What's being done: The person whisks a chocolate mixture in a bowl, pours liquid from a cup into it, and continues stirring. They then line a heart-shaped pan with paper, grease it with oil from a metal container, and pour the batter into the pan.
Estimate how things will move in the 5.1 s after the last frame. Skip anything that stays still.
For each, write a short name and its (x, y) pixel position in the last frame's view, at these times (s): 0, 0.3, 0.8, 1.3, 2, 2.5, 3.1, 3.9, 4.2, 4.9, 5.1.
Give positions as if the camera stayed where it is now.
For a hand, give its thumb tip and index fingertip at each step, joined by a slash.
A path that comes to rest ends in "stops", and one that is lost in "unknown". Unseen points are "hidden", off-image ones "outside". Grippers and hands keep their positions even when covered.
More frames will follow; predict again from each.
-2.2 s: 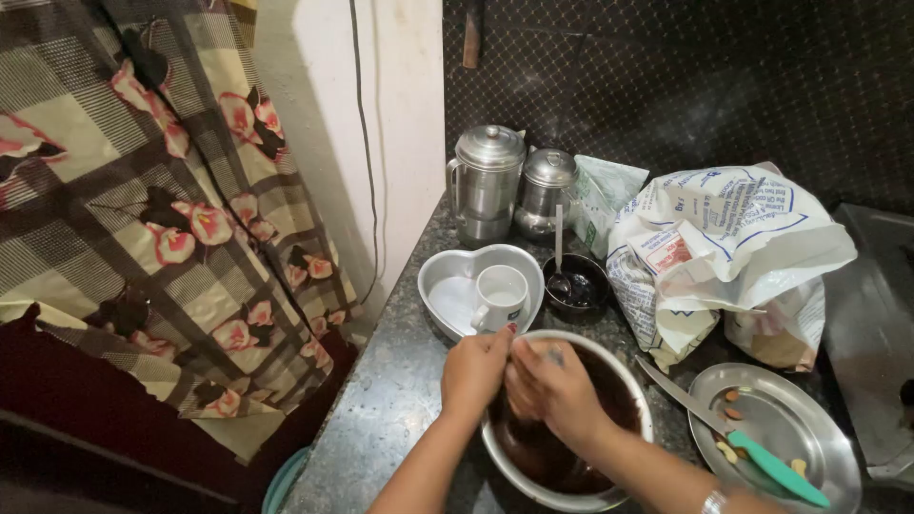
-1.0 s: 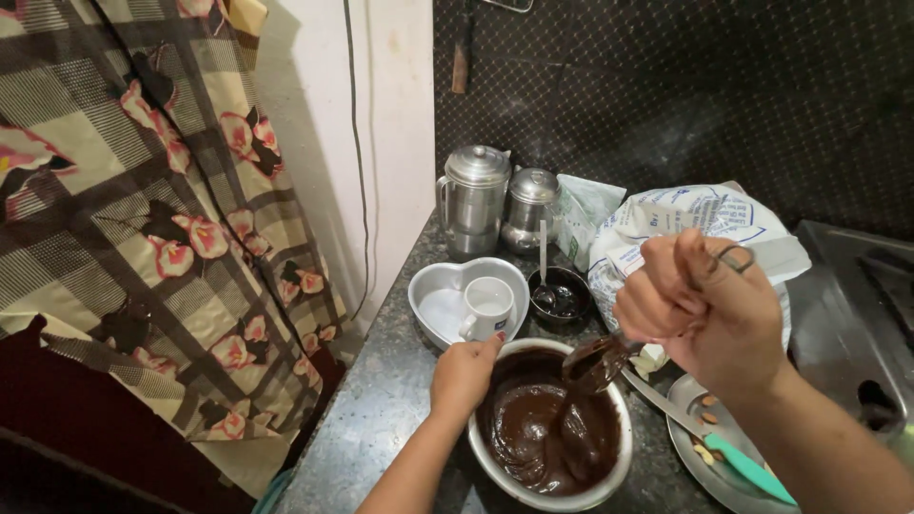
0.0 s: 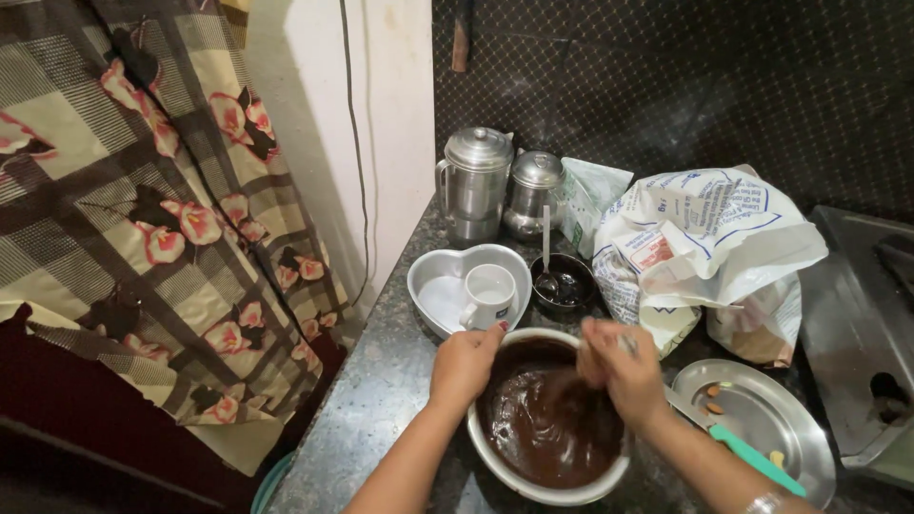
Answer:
metal whisk: (597, 377) (520, 388) (557, 337) (603, 364) (565, 358) (561, 369) (562, 379) (616, 406) (562, 327) (535, 346) (583, 416)
right hand: (596, 324)/(601, 369) (510, 346)/(506, 371) (547, 288)/(549, 315) (606, 314)/(624, 350) (552, 310)/(576, 346) (544, 328)/(560, 365) (543, 341)/(555, 377) (616, 374)/(609, 387) (555, 276)/(552, 291) (529, 302)/(532, 329) (569, 391)/(580, 418)

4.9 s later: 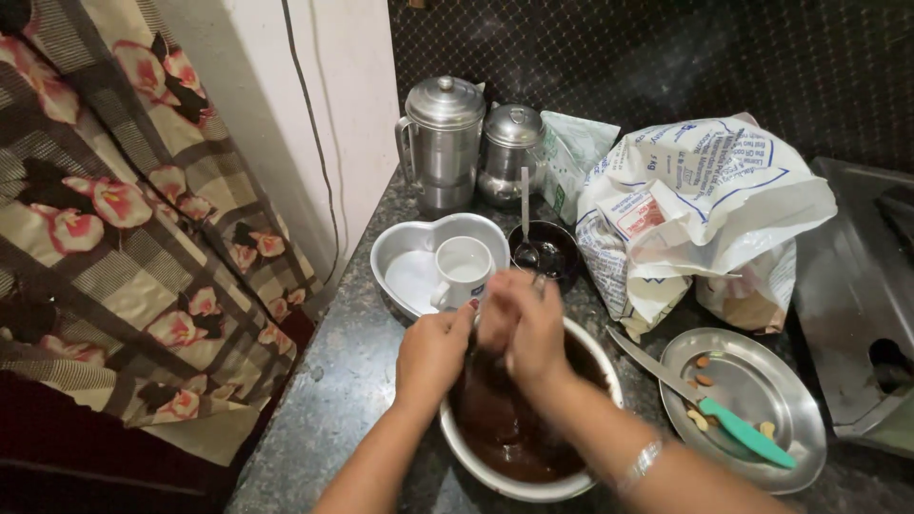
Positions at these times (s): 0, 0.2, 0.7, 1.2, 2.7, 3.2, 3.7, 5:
metal whisk: (510, 328) (564, 404) (497, 351) (547, 332) (525, 319) (573, 324) (584, 401) (580, 349)
right hand: (502, 279)/(506, 310) (548, 378)/(561, 406) (482, 310)/(494, 338) (539, 296)/(559, 328) (515, 271)/(520, 295) (562, 280)/(577, 302) (579, 386)/(596, 401) (595, 319)/(608, 346)

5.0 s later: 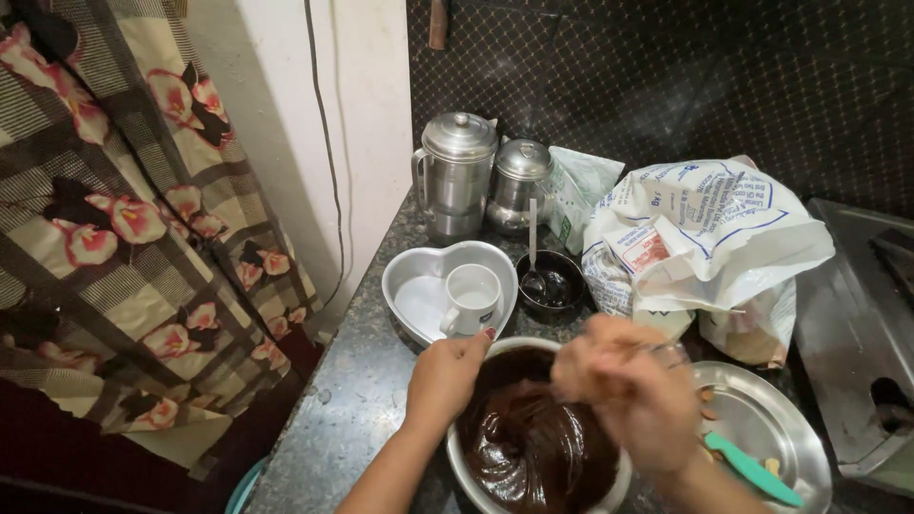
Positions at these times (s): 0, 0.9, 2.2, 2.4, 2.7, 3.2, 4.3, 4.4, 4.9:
metal whisk: (588, 385) (561, 456) (578, 427) (572, 349) (516, 406) (638, 336) (557, 373) (556, 369) (570, 377)
left hand: (490, 330)/(479, 367) (483, 333)/(472, 373) (483, 332)/(469, 370) (483, 332)/(469, 370) (478, 334)/(466, 370) (476, 335)/(461, 365) (450, 320)/(443, 336) (459, 318)/(454, 335) (435, 298)/(450, 306)
right hand: (604, 357)/(616, 384) (560, 464)/(586, 471) (571, 400)/(582, 418) (567, 300)/(578, 321) (510, 374)/(533, 397) (654, 268)/(695, 301) (536, 324)/(554, 359) (536, 329)/(554, 364) (555, 329)/(576, 364)

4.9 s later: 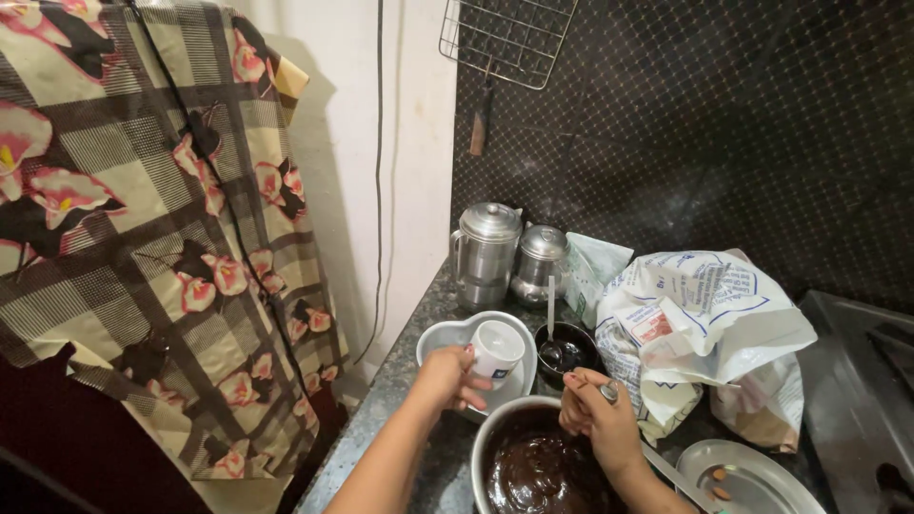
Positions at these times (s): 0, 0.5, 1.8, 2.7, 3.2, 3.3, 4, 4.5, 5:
small white cup: (496, 351) (490, 355) (531, 384) (497, 330) (487, 318) (493, 329) (450, 380) (433, 445) (439, 447)
left hand: (469, 349)/(481, 358) (450, 348)/(472, 360) (502, 382)/(503, 404) (463, 335)/(464, 362) (451, 324)/(458, 348) (456, 333)/(461, 359) (408, 379)/(399, 414) (396, 426)/(383, 462) (408, 431)/(399, 463)
right hand: (572, 376)/(590, 407) (579, 374)/(597, 406) (586, 371)/(603, 399) (584, 368)/(600, 394) (564, 372)/(580, 400) (556, 373)/(573, 399) (562, 367)/(581, 394) stops

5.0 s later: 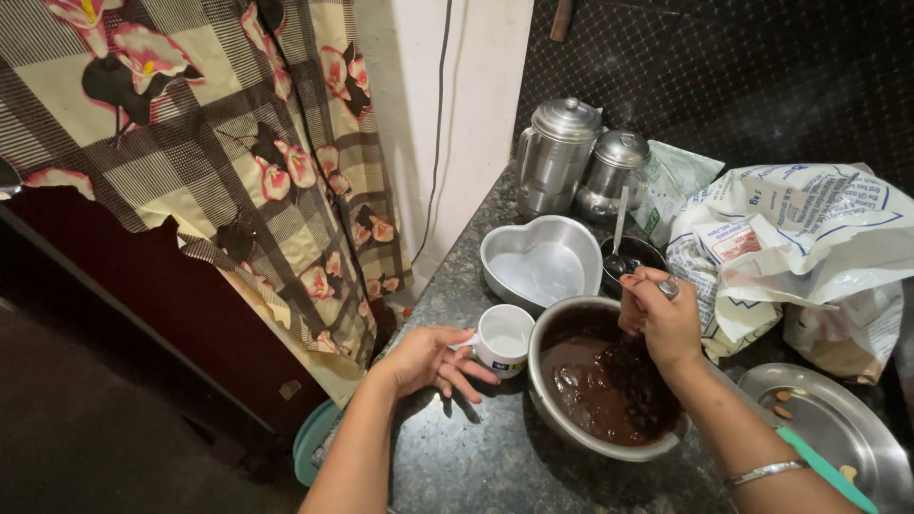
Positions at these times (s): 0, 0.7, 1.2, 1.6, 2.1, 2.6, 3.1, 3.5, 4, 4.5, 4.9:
metal whisk: (641, 323) (637, 331) (638, 332) (642, 333) (657, 329) (671, 333) (665, 333) (662, 332) (662, 329) (671, 320) (637, 374)
heart-shaped metal pan: (541, 263) (541, 263) (542, 255) (538, 213) (633, 224) (675, 242) (576, 218) (545, 249) (550, 256) stops
left hand: (465, 331)/(454, 359) (493, 271)/(473, 297) (497, 265)/(497, 282) (482, 241)/(477, 262) (531, 267)/(528, 239) (552, 287)/(542, 257) (508, 257)/(502, 274) (496, 270)/(502, 282) (500, 272)/(500, 279) (578, 295)/(563, 304) (578, 293)/(562, 303)
right hand: (630, 278)/(650, 308) (626, 281)/(635, 312) (630, 285)/(643, 315) (636, 284)/(654, 313) (652, 284)/(663, 310) (676, 285)/(684, 315) (662, 288)/(680, 314) (659, 286)/(675, 313) (660, 285)/(676, 312) (678, 266)/(681, 291) (629, 334)/(644, 362)

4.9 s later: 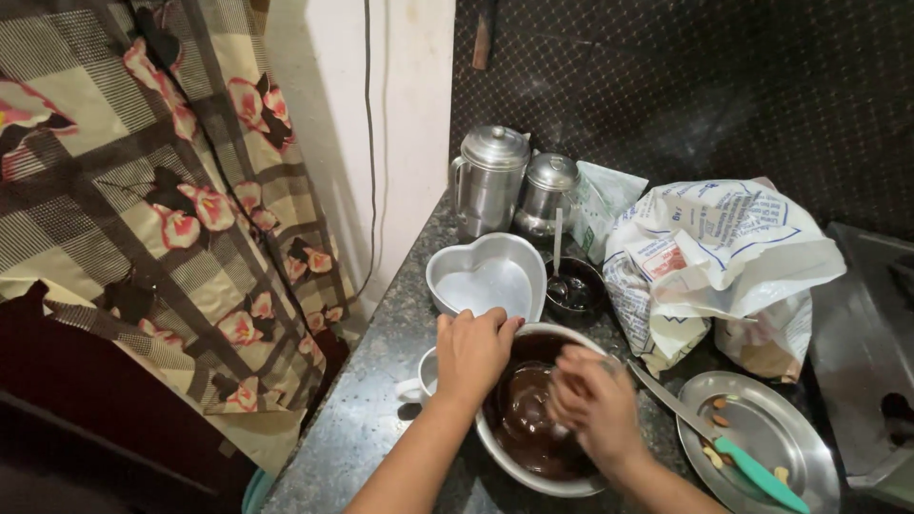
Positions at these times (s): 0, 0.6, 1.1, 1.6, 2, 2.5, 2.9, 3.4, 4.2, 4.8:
round metal mixing bowl: (550, 410) (554, 410) (552, 407) (551, 403) (582, 420) (585, 424) (584, 430) stops
metal whisk: (578, 400) (543, 344) (621, 367) (558, 376) (629, 356) (628, 423) (584, 348) (613, 356) (611, 424) (570, 405)
left hand: (518, 319)/(504, 330) (515, 319)/(504, 330) (517, 318)/(506, 332) (514, 315)/(498, 329) (544, 332)/(527, 346) (550, 332)/(528, 344) (553, 337)/(534, 349) (556, 339)/(534, 351) (550, 336)/(531, 351) (548, 337)/(529, 349)
right hand: (568, 359)/(584, 387) (534, 305)/(543, 326) (614, 329)/(620, 346) (554, 336)/(569, 362) (617, 317)/(629, 337) (623, 378)/(637, 403) (584, 313)/(589, 333) (609, 319)/(618, 339) (599, 378)/(622, 401) (561, 373)/(584, 399)

